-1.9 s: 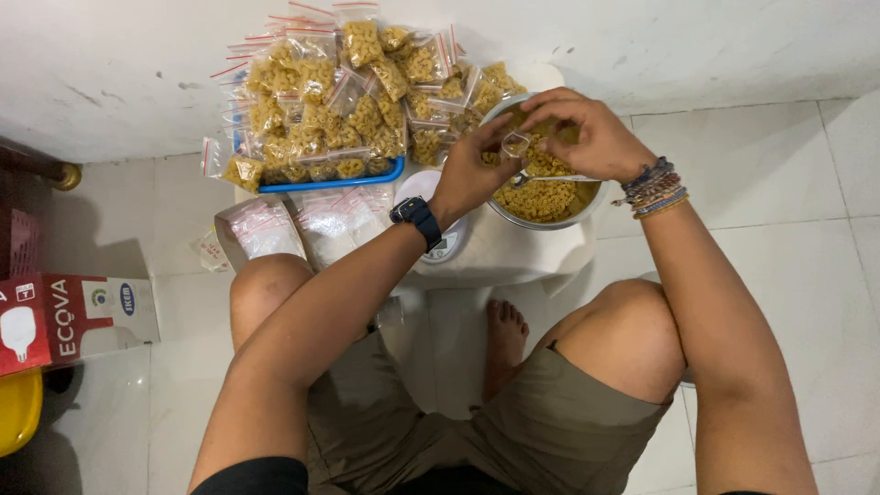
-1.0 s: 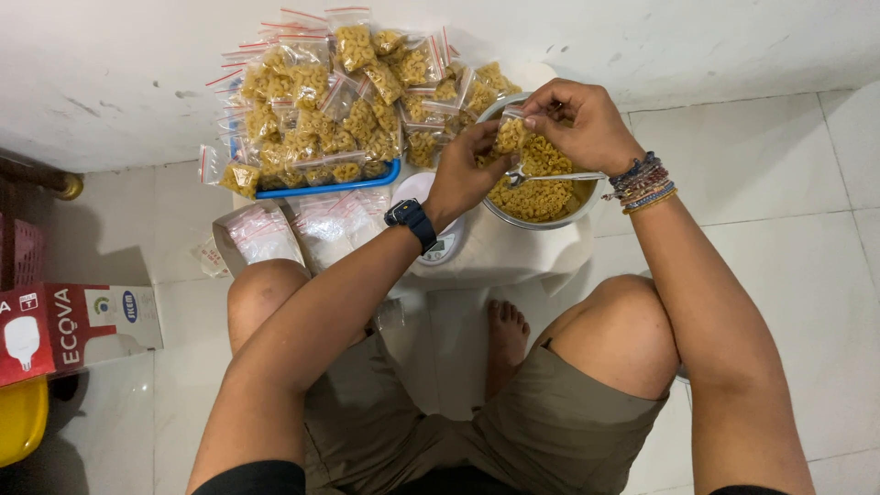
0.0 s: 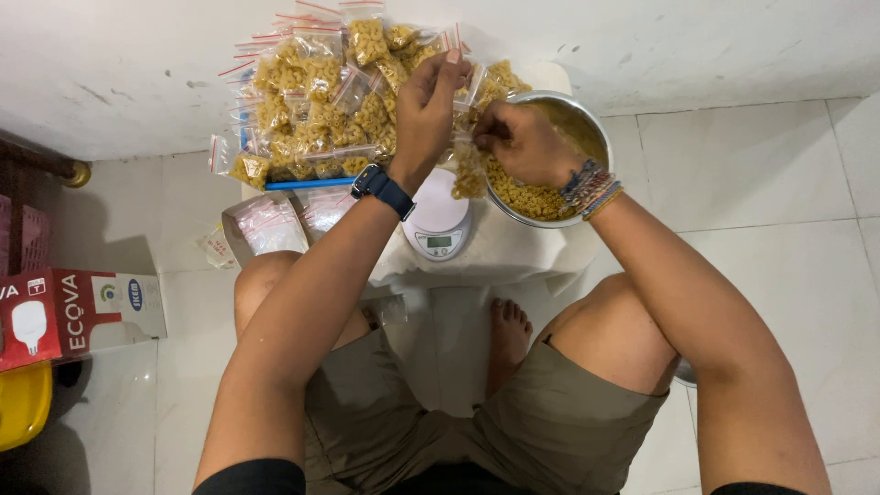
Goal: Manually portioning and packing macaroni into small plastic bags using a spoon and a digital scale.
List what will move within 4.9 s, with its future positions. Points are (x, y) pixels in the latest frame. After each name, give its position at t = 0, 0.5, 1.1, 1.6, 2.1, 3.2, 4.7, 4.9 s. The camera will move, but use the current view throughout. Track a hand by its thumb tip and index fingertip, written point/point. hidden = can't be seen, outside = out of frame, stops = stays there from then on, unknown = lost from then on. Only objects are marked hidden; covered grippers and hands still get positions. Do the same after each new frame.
small zip bag of macaroni: (467, 168) (442, 195) (441, 197) (444, 204) stops
left hand: (454, 64)/(467, 59) (479, 88)/(473, 86) (482, 127)/(467, 120) (479, 140)/(470, 139) (483, 150)/(470, 139) (489, 155)/(476, 139) (487, 159)/(487, 134) (487, 160)/(487, 134)
right hand: (490, 142)/(480, 134) (455, 171)/(449, 172) (456, 170)/(454, 170) (456, 165)/(447, 150) (469, 161)/(454, 140) (471, 161)/(462, 150) (453, 162)/(448, 152) (451, 161)/(444, 150)

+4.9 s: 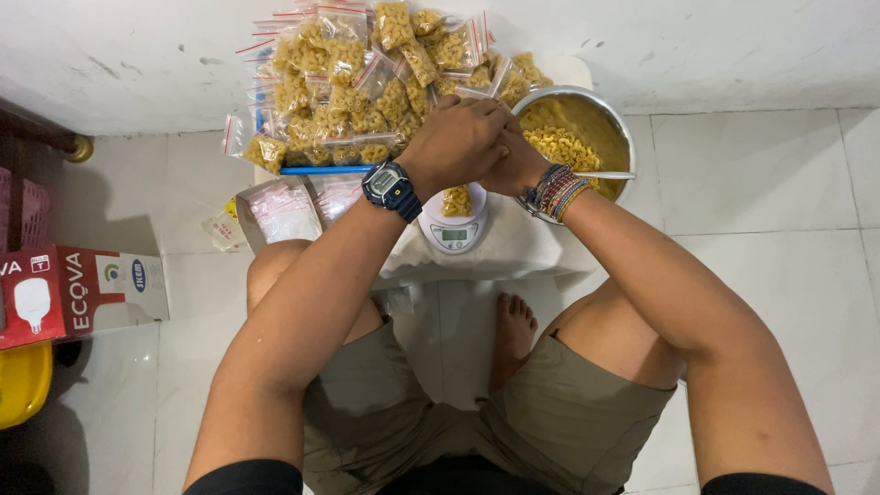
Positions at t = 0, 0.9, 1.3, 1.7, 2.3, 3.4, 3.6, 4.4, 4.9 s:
small zip bag of macaroni: (457, 201) (455, 204) (471, 166) (521, 112) (515, 122) stops
metal spoon: (600, 175) (600, 175) (600, 175) (600, 175) (569, 170) (587, 106) (582, 101) (569, 113) (579, 104)
left hand: (504, 155)/(505, 128) (504, 150)/(507, 126) (511, 101)/(496, 106) (534, 153)/(518, 82) (529, 144)/(517, 104) (527, 141)/(516, 122) stops
right hand: (465, 154)/(459, 142) (466, 155)/(461, 141) (491, 143)/(482, 129) (542, 101)/(555, 76) (578, 158)/(576, 149) (613, 117)/(610, 112) (606, 110)/(602, 107) (590, 119)/(592, 120) (603, 112)/(603, 116)

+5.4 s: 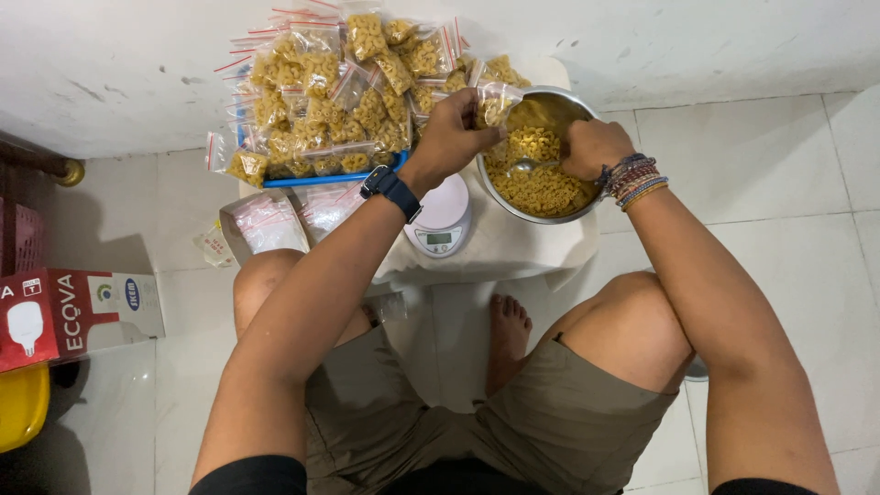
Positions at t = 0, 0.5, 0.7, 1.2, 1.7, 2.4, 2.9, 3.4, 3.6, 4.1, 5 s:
small zip bag of macaroni: (495, 106) (494, 120) (482, 145) (449, 175) (436, 195) (441, 202) stops
metal spoon: (542, 164) (569, 170) stops
left hand: (503, 134)/(489, 122) (504, 151)/(496, 127) (500, 151)/(492, 121) (478, 89)/(461, 89) (484, 95)/(475, 107) (499, 125)/(486, 122) (513, 148)/(513, 113) (496, 144)/(513, 112) stops
right hand: (576, 165)/(582, 162) (510, 119)/(505, 103) (502, 126)/(502, 121) (481, 150)/(468, 146) (457, 170)/(452, 177) (464, 160)/(445, 132) (501, 150)/(478, 138) (493, 149)/(489, 142) stops

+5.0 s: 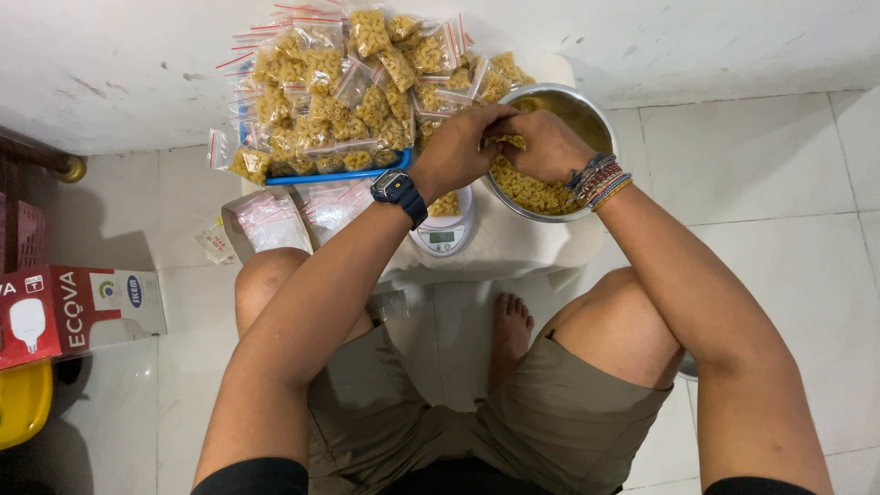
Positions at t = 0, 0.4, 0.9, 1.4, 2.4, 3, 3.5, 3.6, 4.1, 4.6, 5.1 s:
small zip bag of macaroni: (445, 203) (445, 203) (445, 203) (444, 197) (477, 140) (515, 135) (518, 145) (518, 145) (517, 147) (517, 154) (515, 159)
left hand: (500, 146)/(517, 110) (492, 145)/(511, 114) (450, 151)/(456, 142) (442, 160)/(447, 154) (479, 161)/(495, 121) (517, 135)/(524, 127) (518, 135)/(514, 149) (521, 143)/(522, 139) (523, 147)/(530, 141) (527, 151)/(532, 144) (527, 153)/(525, 152)
right hand: (497, 148)/(491, 139) (497, 149)/(489, 139) (500, 152)/(483, 139) (501, 150)/(484, 136) (494, 164)/(494, 153) (536, 122)/(535, 114) (539, 132)/(541, 125) (540, 129)/(540, 124) (540, 134)/(541, 131) (535, 136)/(538, 136) (528, 140)/(532, 137)

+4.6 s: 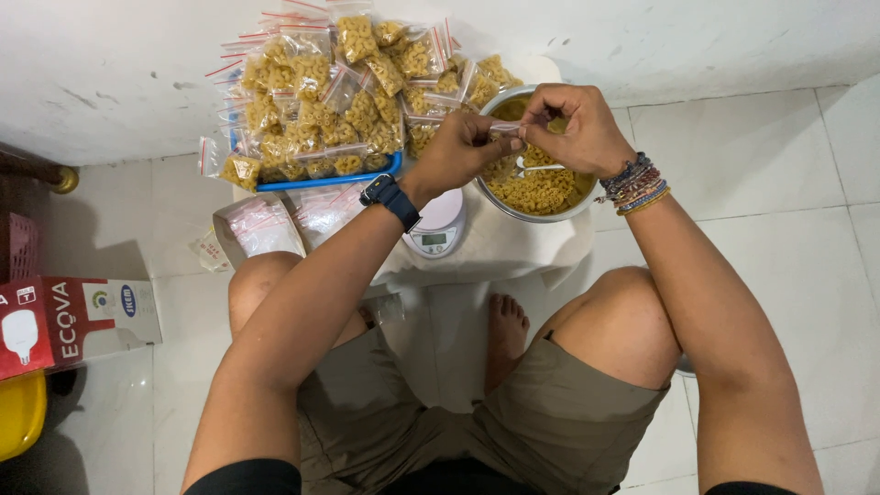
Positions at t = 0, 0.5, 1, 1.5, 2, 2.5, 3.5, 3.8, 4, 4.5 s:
small zip bag of macaroni: (503, 153) (503, 157) (502, 162) (505, 171) (505, 170) (502, 151) (499, 126) (492, 78) (497, 62) (492, 69)
left hand: (517, 148)/(523, 141) (517, 150)/(516, 148) (513, 152)/(517, 147) (508, 159)/(509, 160) (507, 159)/(510, 157) (515, 149)/(508, 156) (494, 119)/(503, 122) (468, 110)/(458, 66) (436, 132)/(425, 133) (368, 193)/(357, 197)
right hand: (525, 133)/(528, 132) (518, 136)/(522, 133) (510, 140)/(513, 135) (506, 141)/(511, 139) (502, 140)/(507, 139) (509, 132)/(525, 132) (512, 117)/(514, 118) (518, 76)/(520, 76) (517, 75)/(519, 72) (511, 90)/(506, 76)

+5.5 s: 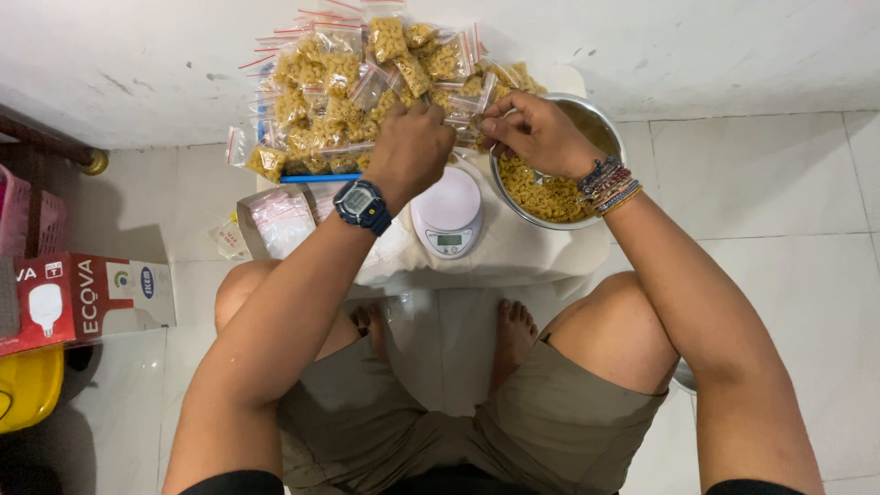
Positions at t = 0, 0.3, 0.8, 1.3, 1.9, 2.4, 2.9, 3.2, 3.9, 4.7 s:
metal spoon: (542, 177) (542, 177) (542, 177) (542, 177) (542, 177) (542, 177) (542, 177) (542, 177) (563, 166) (566, 174)
empty clear zip bag: (455, 138) (498, 154) (513, 141) (524, 148) (531, 159) (532, 150) (533, 149) (534, 144) stops
left hand: (440, 142)/(438, 147) (480, 133)/(478, 134) (505, 152)/(509, 117) (527, 142)/(518, 139) (538, 148)/(539, 142) (545, 173)/(548, 115) (550, 161)/(550, 118) (547, 160)/(543, 127) (547, 152)/(531, 123) (546, 156)/(533, 127)
right hand: (487, 129)/(487, 122) (505, 143)/(500, 120) (532, 141)/(529, 127) (545, 133)/(544, 119) (570, 140)/(556, 139) (549, 155)/(556, 149) (549, 144)/(561, 145) (561, 133)/(569, 134) (583, 174)/(589, 174) (575, 171)/(571, 171)

